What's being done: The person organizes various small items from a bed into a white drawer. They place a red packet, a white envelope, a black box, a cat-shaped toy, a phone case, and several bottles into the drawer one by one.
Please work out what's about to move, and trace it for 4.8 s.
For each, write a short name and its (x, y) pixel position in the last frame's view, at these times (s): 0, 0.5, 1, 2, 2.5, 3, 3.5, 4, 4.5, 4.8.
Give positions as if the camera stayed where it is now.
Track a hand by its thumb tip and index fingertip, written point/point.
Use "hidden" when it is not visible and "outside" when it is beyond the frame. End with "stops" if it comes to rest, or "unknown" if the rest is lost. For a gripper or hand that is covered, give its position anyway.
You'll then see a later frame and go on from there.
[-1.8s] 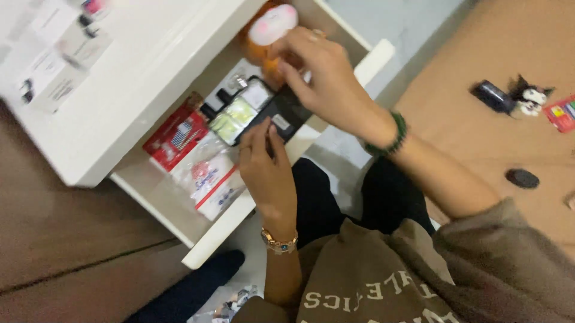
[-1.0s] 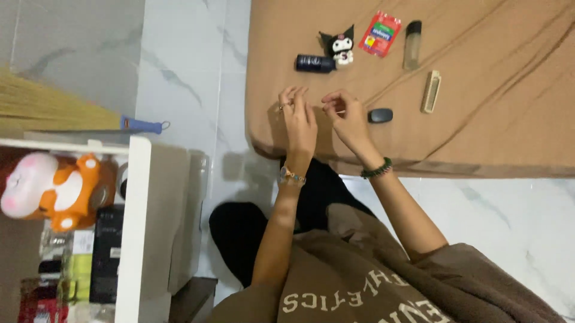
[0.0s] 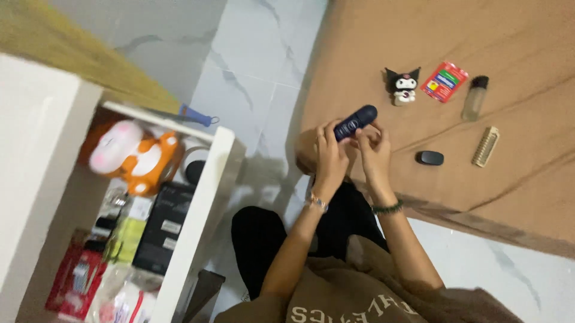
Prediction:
dark blue deodorant bottle: (355, 123) (269, 188) (114, 290) (97, 286) (90, 294) stops
black and white Kuromi figurine: (404, 86) (404, 86) (404, 86) (404, 86) (404, 86) (404, 86) (404, 86) (401, 97) (368, 133) (314, 171)
left hand: (349, 137)/(339, 120) (272, 217)/(238, 202) (145, 307)/outside outside outside (221, 251)/(216, 256) (397, 156)/(391, 150) (399, 110)/(386, 94) (367, 156)/(344, 132) (320, 199)/(285, 172)
right hand: (356, 130)/(370, 120) (277, 204)/(288, 157) outside/(62, 287) (91, 310)/(68, 318) (79, 302)/(58, 302) (243, 257)/(229, 248) (419, 172)/(418, 163) (396, 111)/(406, 96) (370, 157)/(377, 140) (324, 196)/(325, 182)

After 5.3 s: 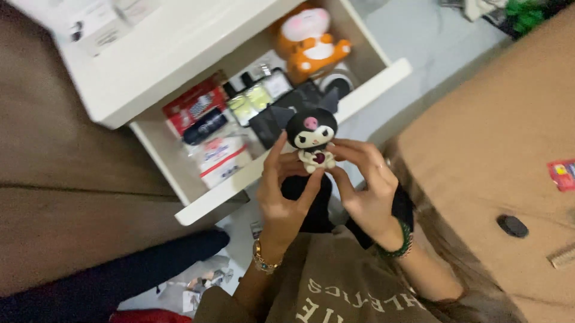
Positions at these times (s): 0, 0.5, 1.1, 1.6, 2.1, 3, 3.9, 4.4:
black and white Kuromi figurine: (312, 135) (204, 113) (188, 110) (192, 106) (190, 97) stops
small black oval case: (513, 226) (513, 226) (513, 226) (513, 226) (513, 226) (511, 229) (470, 150) (328, 105)
left hand: (320, 171)/(278, 133) (211, 148)/(191, 128) (213, 154)/(203, 144) (214, 152)/(204, 144) (269, 138)/(276, 132) (492, 232)/(511, 219) (452, 146)/(467, 125) (323, 119)/(320, 84)
right hand: (326, 160)/(327, 146) (231, 123)/(221, 110) (225, 107)/(210, 102) (217, 94)/(198, 85) (273, 109)/(232, 83) (509, 241)/(531, 225) (474, 160)/(492, 134) (335, 117)/(331, 91)

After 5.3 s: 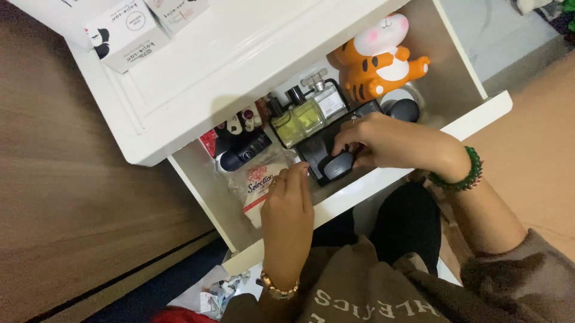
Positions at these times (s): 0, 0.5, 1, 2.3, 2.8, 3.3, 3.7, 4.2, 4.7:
small black oval case: (338, 166) hidden hidden hidden hidden hidden (321, 178) stops
red Salonpas packet: outside outside outside (568, 184) (498, 194) (365, 145) (294, 98) (289, 108) (289, 108)
left hand: (305, 180)/(307, 167) (357, 168)/(360, 154) (573, 212)/(573, 207) (550, 182)/(538, 173) (494, 203)/(478, 200) (328, 208)/(303, 160) (273, 199)/(260, 158) (293, 196)/(297, 172) (535, 221)/(559, 218)
right hand: (359, 164)/(336, 154) (404, 153)/(394, 145) outside outside/(574, 203) (510, 192)/(506, 184) (400, 134)/(397, 125) (317, 90)/(321, 75) (339, 121)/(331, 96) (574, 224)/outside

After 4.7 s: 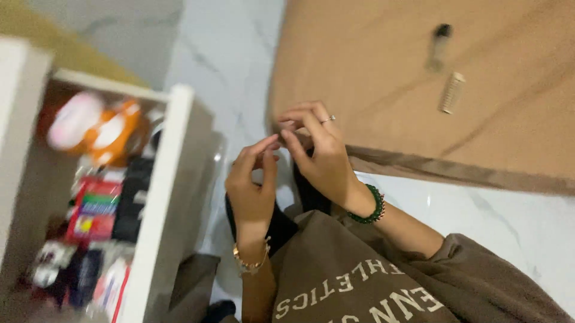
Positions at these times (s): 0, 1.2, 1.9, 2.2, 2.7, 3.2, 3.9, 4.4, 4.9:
beige folding comb: (452, 92) (391, 111) (226, 215) (155, 260) (114, 222) stops
clear bottle with black cap: (438, 48) (438, 48) (438, 48) (438, 48) (438, 48) (438, 48) (438, 48) (438, 48) (436, 59)
left hand: (268, 149)/(276, 135) (386, 102)/(370, 85) (211, 234)/(191, 214) (142, 296)/(120, 282) outside/(97, 319) (81, 321)/(86, 312) (162, 270)/(168, 256) (338, 137)/(337, 133) (420, 71)/(420, 66)
right hand: (286, 131)/(280, 121) (401, 126)/(407, 108) (238, 214)/(225, 211) (158, 249)/(138, 247) (94, 202)/(98, 211) (100, 234)/(75, 246) (209, 226)/(193, 225) (357, 107)/(349, 100) (426, 68)/(448, 66)

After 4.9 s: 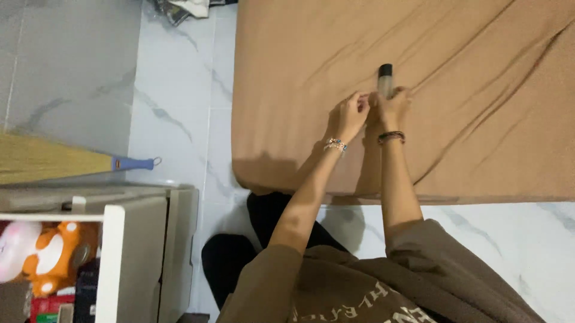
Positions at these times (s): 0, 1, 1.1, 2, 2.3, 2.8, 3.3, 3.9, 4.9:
clear bottle with black cap: (385, 84) (176, 238) (136, 278) (9, 318) (17, 322) outside stops
orange tiger figurine: (43, 255) (43, 255) (43, 255) (43, 255) (43, 255) (43, 255) (52, 217) (55, 229) (310, 125)
left hand: (367, 103)/(367, 97) (177, 250)/(161, 243) (151, 288)/(125, 282) outside outside outside outside/(40, 314) outside (296, 167)/(283, 151)
right hand: (376, 93)/(398, 89) (189, 227)/(164, 229) (156, 251)/(126, 262) (33, 289)/(29, 296) (46, 277)/(47, 284) (27, 316)/(20, 307) (86, 203)/(78, 207) (53, 210)/(17, 235) (341, 166)/(328, 156)

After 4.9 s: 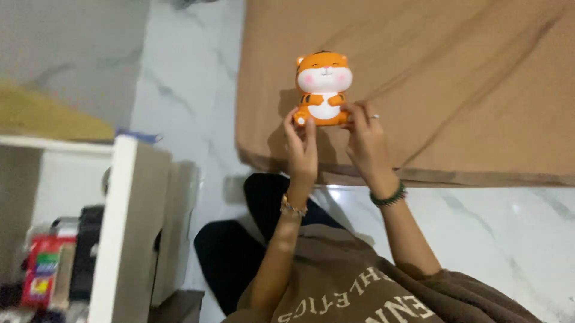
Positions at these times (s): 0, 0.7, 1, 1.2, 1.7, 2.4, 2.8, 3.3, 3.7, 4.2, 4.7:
small black oval case: hidden hidden hidden hidden hidden hidden hidden (29, 321) (29, 300) (222, 151) (302, 116)
orange tiger figurine: (323, 89) (352, 79) stops
flat black box: (87, 253) (87, 253) (87, 253) (87, 253) (87, 253) (71, 272) (55, 279) outside outside (218, 123) (309, 113)
left hand: (311, 118)/(296, 107) (349, 102)/(328, 85) (314, 102)/(301, 87) (259, 135)/(244, 114) outside/(0, 312) (66, 294)/(95, 292) (46, 300)/(78, 302) (27, 299)/outside (9, 290)/outside (223, 132)/(144, 123) (307, 103)/(271, 92)
right hand: (353, 120)/(341, 108) (360, 110)/(363, 90) (322, 109)/(322, 94) (267, 128)/(258, 118) (64, 248)/(41, 253) (80, 217)/(109, 206) (53, 226)/(74, 211) (34, 229)/(16, 209) (26, 227)/(1, 192) (262, 105)/(264, 76) (324, 116)/(337, 106)

